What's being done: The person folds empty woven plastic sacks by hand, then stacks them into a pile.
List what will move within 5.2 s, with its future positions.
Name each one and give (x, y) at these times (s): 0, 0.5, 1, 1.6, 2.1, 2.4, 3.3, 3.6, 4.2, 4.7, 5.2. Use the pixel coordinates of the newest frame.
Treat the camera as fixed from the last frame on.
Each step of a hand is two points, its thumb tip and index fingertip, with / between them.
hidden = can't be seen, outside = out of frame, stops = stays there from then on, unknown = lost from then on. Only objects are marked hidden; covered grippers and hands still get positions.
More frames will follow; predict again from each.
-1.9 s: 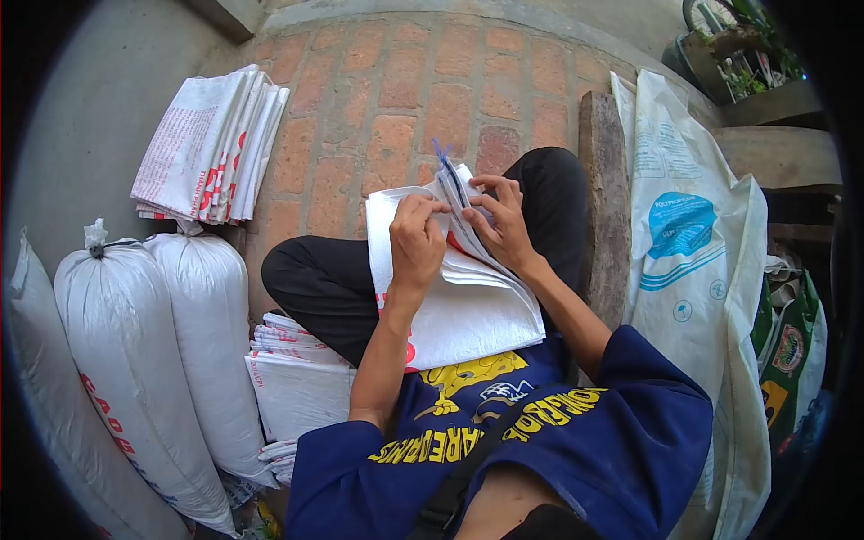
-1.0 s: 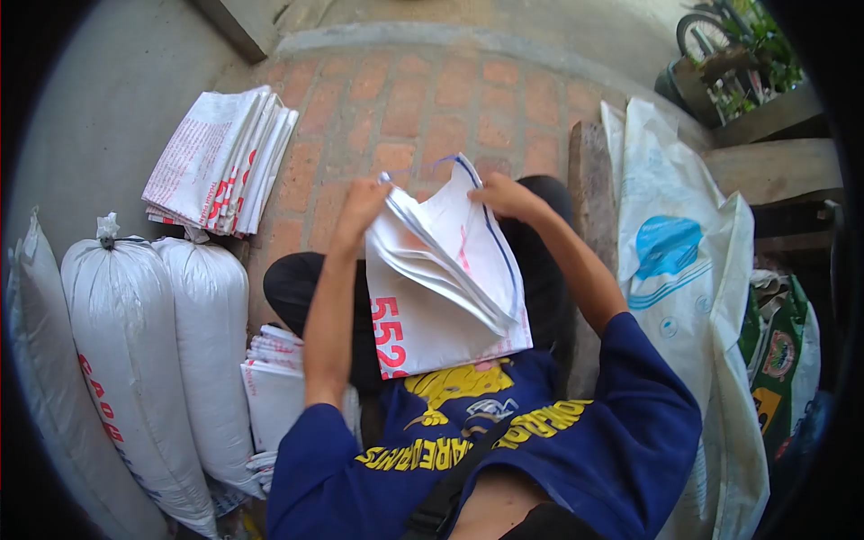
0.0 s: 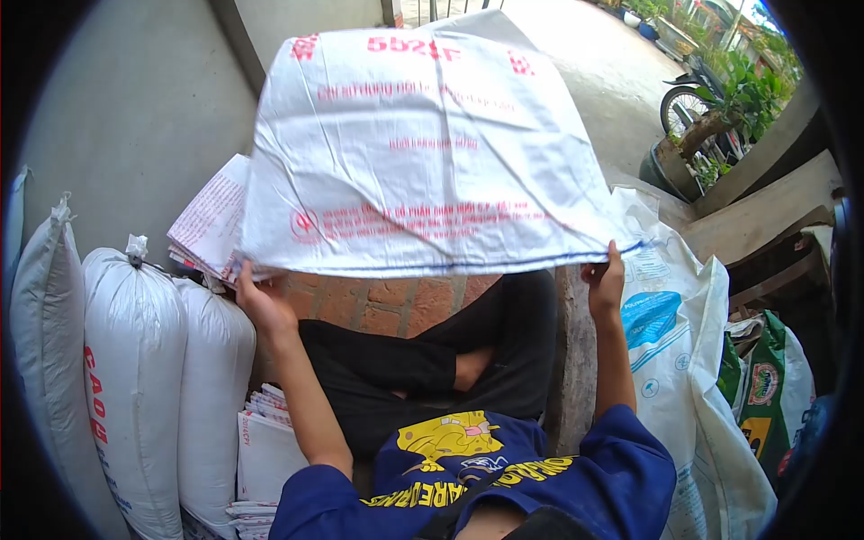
white woven sack marked 552SF: (425, 148) (423, 236) (422, 250) (468, 245) (471, 256) (455, 270) (464, 335) (455, 324) (456, 289) (451, 301) (441, 304)
left hand: (241, 262)/(248, 250) (278, 310)/(289, 305) (296, 273)/(311, 259) (546, 337)/(557, 326) (459, 376)/(477, 339) (424, 371)/(437, 355) (393, 373)/(391, 361) (375, 380)/(386, 364) (393, 368)/(383, 340) (380, 395)/(375, 371) (382, 374)/(365, 357)
right hand: (612, 241)/(596, 254) (560, 292)/(554, 301) (545, 333)/(536, 339) (528, 358)/(522, 351) (526, 375)/(529, 349) (537, 343)/(541, 299) (582, 396)/(561, 376) (536, 342)/(528, 302) (531, 351)/(527, 355) (544, 381)/(541, 314) (549, 364)/(554, 350)

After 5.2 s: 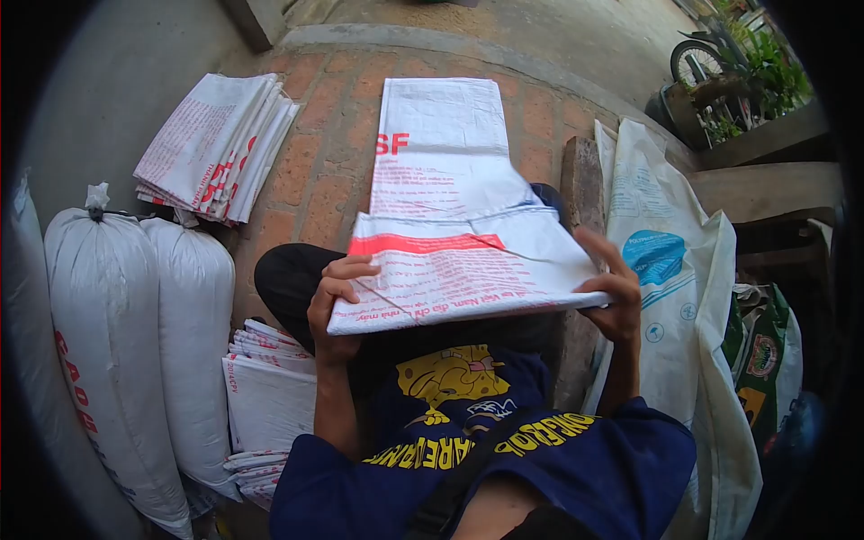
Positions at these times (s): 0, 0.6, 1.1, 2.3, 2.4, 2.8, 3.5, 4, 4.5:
white woven sack marked 552SF: (452, 223) (459, 257) (449, 235) (480, 258) (474, 247) (481, 248) (461, 206) (173, 49) (195, 132)
left hand: (382, 308)/(361, 288) (403, 312)/(406, 293) (396, 309)/(371, 272) (395, 298)/(401, 277) (392, 291)/(394, 275) (412, 273)/(393, 267) (391, 211)/(396, 202) (123, 108)/(131, 103) (163, 183)/(154, 192)
right hand: (571, 300)/(579, 285) (560, 274)/(562, 257) (526, 275)/(549, 239) (596, 317)/(595, 290) (573, 304)/(575, 265) (544, 279)/(561, 257) (543, 228)/(549, 204) (525, 177)/(537, 156) (525, 185)/(533, 181)

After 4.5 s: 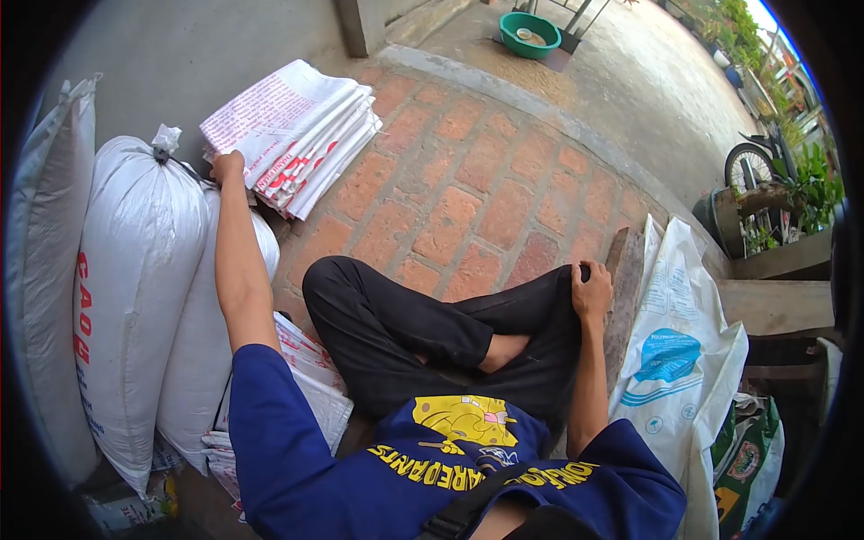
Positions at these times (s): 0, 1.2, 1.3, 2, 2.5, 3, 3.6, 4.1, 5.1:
white woven sack marked 562F: (321, 402) (321, 402) (321, 402) (297, 414) (303, 425) (365, 301) (481, 338) (466, 360) (426, 343)
left hand: (233, 151)/(220, 156) (278, 354)/(252, 341) (258, 357)/(236, 351) (264, 372)/(239, 357) (261, 381)/(241, 374) (416, 356)/(405, 360) (483, 429)/(494, 415) (459, 338)/(439, 310) (240, 340)/(254, 347)
right hand: (577, 266)/(585, 263) (550, 263)/(560, 260) (548, 263)/(557, 259) (550, 261)/(564, 256) (551, 257)/(561, 255) (558, 252)/(567, 250) (545, 258)/(549, 255) (469, 321)/(465, 315) (448, 242)/(417, 245)

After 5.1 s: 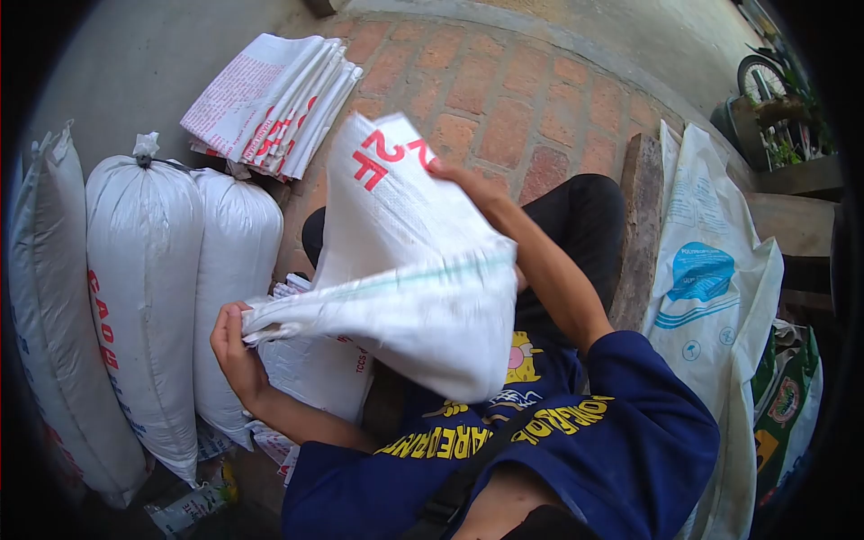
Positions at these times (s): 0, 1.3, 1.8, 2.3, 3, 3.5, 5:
white woven sack marked 562F: (412, 270) (474, 245) (500, 120) (517, 8) (507, 159) (489, 186) (511, 157)
left hand: (236, 304)/(252, 308) (363, 231)/(373, 230) unknown
right hand: (426, 161)/(400, 172) (563, 173)/(540, 133) unknown

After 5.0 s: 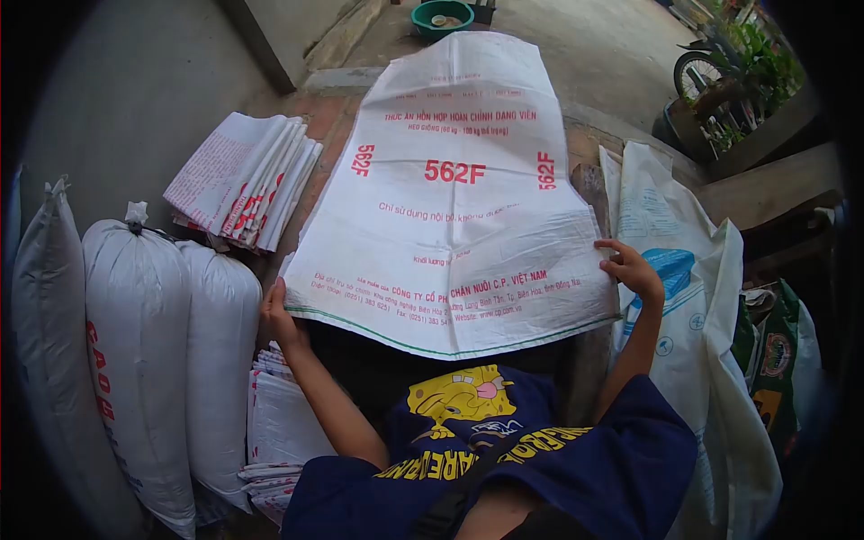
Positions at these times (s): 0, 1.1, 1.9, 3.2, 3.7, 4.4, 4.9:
white woven sack marked 562F: (452, 209) (433, 219) (459, 268) (489, 241) (493, 254) (472, 242) (394, 247)
left hand: (277, 281)/(288, 274) (264, 253)/(283, 233) (390, 212)/(414, 195) (503, 365)/(511, 303) (475, 423)/(518, 402) (404, 371)/(407, 344) (187, 470)/(160, 436)
right hand: (602, 265)/(596, 246) (537, 275)/(577, 245) (537, 378)/(528, 310) (508, 345)/(527, 307) (518, 147)/(529, 157) (553, 187)/(574, 198) (523, 157)/(519, 161)

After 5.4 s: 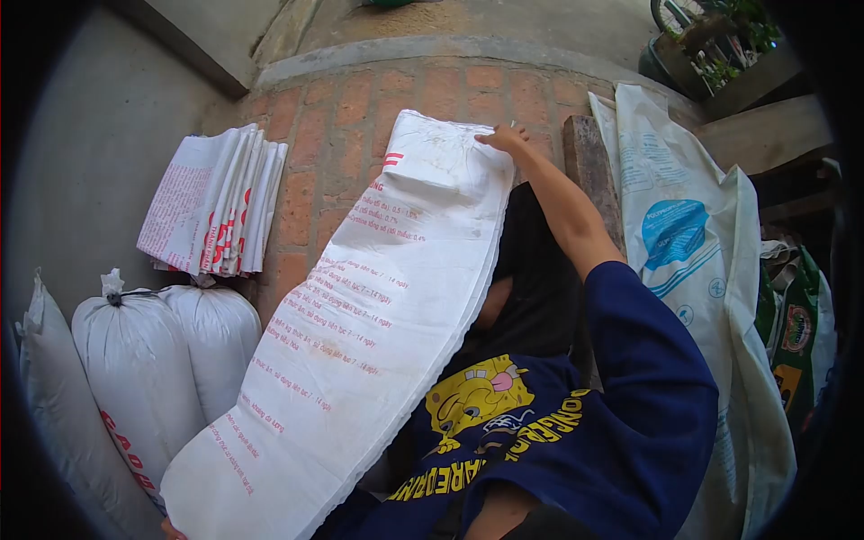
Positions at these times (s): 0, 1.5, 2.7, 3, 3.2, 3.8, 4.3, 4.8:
white woven sack marked 562F: (371, 310) (432, 181) (460, 238) (458, 247) (460, 250) (441, 289) (479, 337) (465, 268)
left hand: (170, 502)/(160, 490) (467, 310)/(473, 280) (381, 289)/(379, 286) (415, 356)/(374, 316) (416, 373)/(388, 321) (326, 387)/(323, 362) (399, 378)/(406, 350) (420, 348)/(382, 318)
right hand: (475, 141)/(506, 130) (516, 244)/(507, 225) (547, 197)/(547, 188) (559, 316)/(559, 250) (583, 364)/(554, 273) (605, 328)/(606, 322) (613, 322)/(581, 281) (560, 306)/(576, 251)

